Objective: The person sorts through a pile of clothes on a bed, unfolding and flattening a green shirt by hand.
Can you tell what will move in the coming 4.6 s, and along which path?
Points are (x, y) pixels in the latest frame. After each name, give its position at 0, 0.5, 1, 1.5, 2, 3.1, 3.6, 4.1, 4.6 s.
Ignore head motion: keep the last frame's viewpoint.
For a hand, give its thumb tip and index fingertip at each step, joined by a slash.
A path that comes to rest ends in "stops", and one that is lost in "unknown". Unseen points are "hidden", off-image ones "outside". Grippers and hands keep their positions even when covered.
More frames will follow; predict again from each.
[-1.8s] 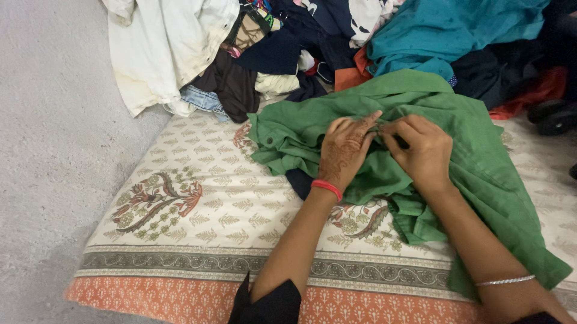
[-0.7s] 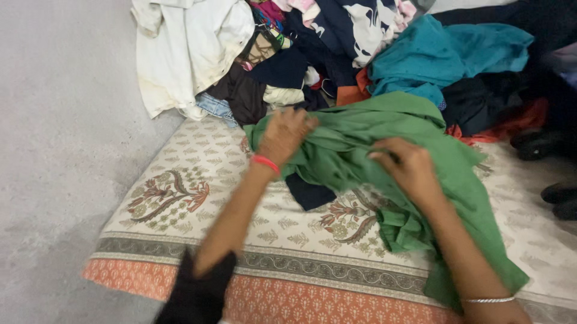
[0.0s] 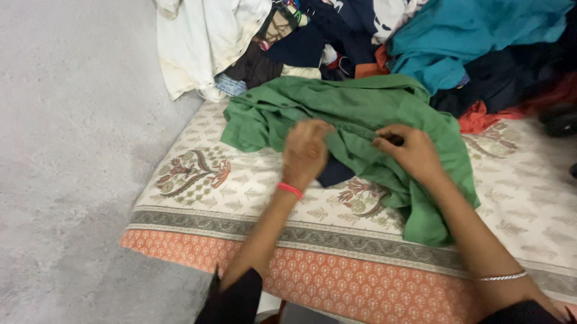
green button-up shirt: (365, 131) (362, 132) (359, 132) (360, 128) (364, 127) (361, 126) (349, 125) stops
left hand: (320, 142)/(330, 131) (348, 160)/(347, 152) (367, 147)/(370, 142) (364, 148)/(361, 139) (359, 141)/(352, 131) (353, 138)/(361, 132) (332, 101)/(336, 98) (352, 138)/(349, 137) (342, 142)/(345, 144)
right hand: (377, 143)/(381, 135) (368, 136)/(374, 132) (371, 133)/(375, 126) (372, 145)/(372, 136) (364, 151)/(365, 137) (367, 145)/(368, 143) (383, 137)/(388, 128) stops

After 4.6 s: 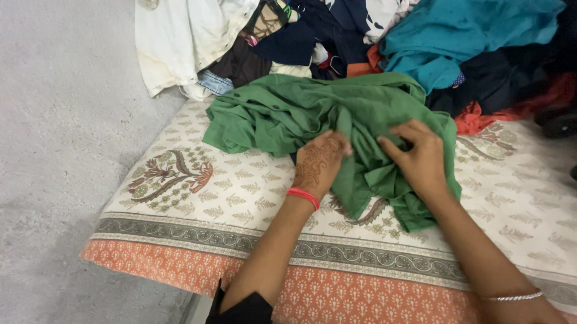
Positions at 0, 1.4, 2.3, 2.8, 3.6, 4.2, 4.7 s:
green button-up shirt: (347, 129) (348, 130) (358, 132) (345, 144) (384, 125) (396, 148) (386, 153)
left hand: (341, 146)/(344, 148) (357, 153)/(378, 120) (348, 129)/(355, 121) (362, 102)/(381, 76) (199, 124)/(194, 113) (341, 154)/(347, 135) (269, 95)/(280, 63)
right hand: (382, 141)/(391, 131) (372, 153)/(375, 145) (414, 142)/(464, 106) (406, 167)/(394, 143) (536, 110)/(537, 93) (414, 162)/(426, 127) (496, 122)/(508, 130)

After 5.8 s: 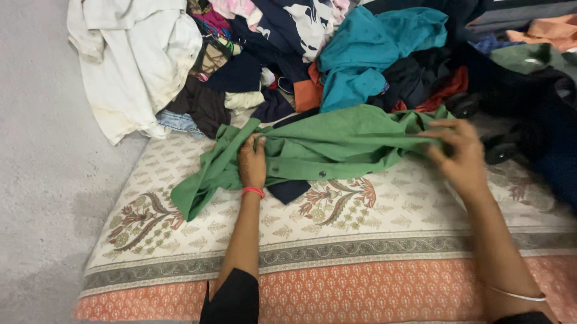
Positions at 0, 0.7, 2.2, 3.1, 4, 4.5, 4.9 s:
green button-up shirt: (316, 148) (316, 148) (314, 169) (355, 91) (343, 177) (338, 168) (335, 172)
left hand: (263, 138)/(260, 135) (266, 138)/(263, 137) (271, 146)/(269, 147) (257, 128)/(261, 126) (262, 127)/(253, 123) (183, 140)/(177, 145) (282, 132)/(280, 126)
right hand: (427, 147)/(424, 134) (403, 166)/(395, 142) (384, 153)/(381, 156) (466, 91)/(463, 91) (345, 132)/(348, 116) (337, 138)/(345, 116) (363, 123)/(361, 116)

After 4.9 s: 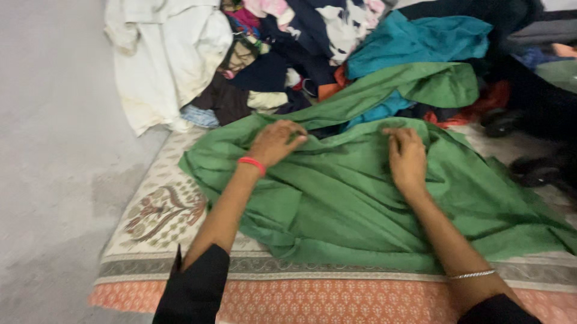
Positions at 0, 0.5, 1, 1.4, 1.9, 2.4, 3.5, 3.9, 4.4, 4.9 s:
green button-up shirt: (356, 189) (351, 185) (344, 180) (348, 181) (354, 179) (358, 184) (345, 188) (351, 189) (354, 181) (353, 170)
left hand: (303, 141)/(301, 134) (315, 144)/(314, 135) (298, 139)/(302, 130) (304, 139)/(303, 132) (300, 129)/(301, 121) (311, 127)/(300, 120) (300, 105)/(303, 94) (314, 123)/(317, 116) (304, 116)/(307, 103) (189, 152)/(186, 154)
right hand: (392, 138)/(389, 131) (450, 119)/(451, 121) (478, 172)/(477, 160) (456, 136)/(465, 130) (526, 109)/(523, 89) (512, 122)/(504, 115) (418, 100)/(415, 95) (452, 112)/(453, 108) (463, 105)/(465, 90) (260, 171)/(263, 161)

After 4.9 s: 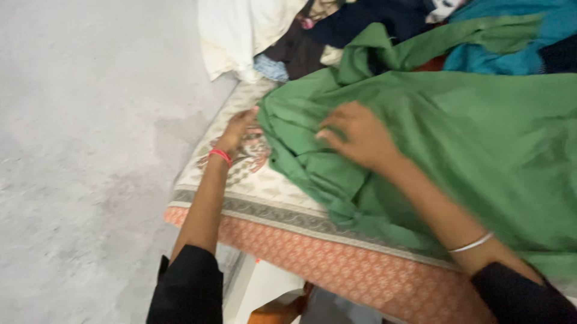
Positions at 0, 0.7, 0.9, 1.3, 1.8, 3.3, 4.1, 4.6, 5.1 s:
green button-up shirt: (428, 153) (419, 150) (421, 150) (425, 155) (425, 154) (373, 141) (342, 131) (387, 159) (376, 145)
left hand: (255, 111)/(251, 114) (277, 98)/(279, 103) (276, 108)/(278, 106) (271, 105)/(268, 108) (265, 106)/(264, 108) (279, 91)/(271, 96) (247, 101)/(239, 101) (334, 107)/(330, 90) (342, 118)/(330, 92)
right hand: (323, 139)/(327, 128) (275, 172)/(279, 152) (282, 160)/(277, 154) (292, 166)/(281, 165) (412, 118)/(411, 109) (315, 78)/(315, 62) (272, 77)/(265, 57) (386, 86)/(391, 82) (385, 87)/(387, 80)

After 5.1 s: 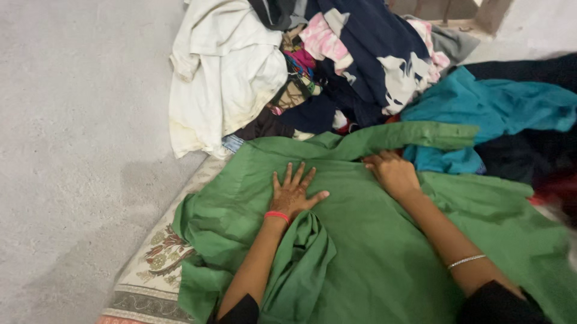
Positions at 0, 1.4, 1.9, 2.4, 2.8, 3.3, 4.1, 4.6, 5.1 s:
green button-up shirt: (361, 225) (374, 251) (370, 246) (356, 235) (355, 238) (387, 239) (341, 220) (330, 223) (321, 216)
left hand: (326, 196)/(311, 167) (412, 212)/(397, 177) (414, 211)/(413, 188) (528, 218)/(522, 183) (522, 218)/(523, 193) (372, 234)/(379, 190) (197, 269)/(192, 238) (85, 286)/(88, 278) (190, 196)/(190, 217)
right hand: (366, 167)/(367, 160) (452, 206)/(462, 170) (563, 212)/(568, 186) (556, 290)/(561, 275) (556, 285)/(561, 272) (557, 273)/(560, 258) (254, 247)/(252, 218) (250, 254)/(252, 231) (206, 293)/(195, 296)

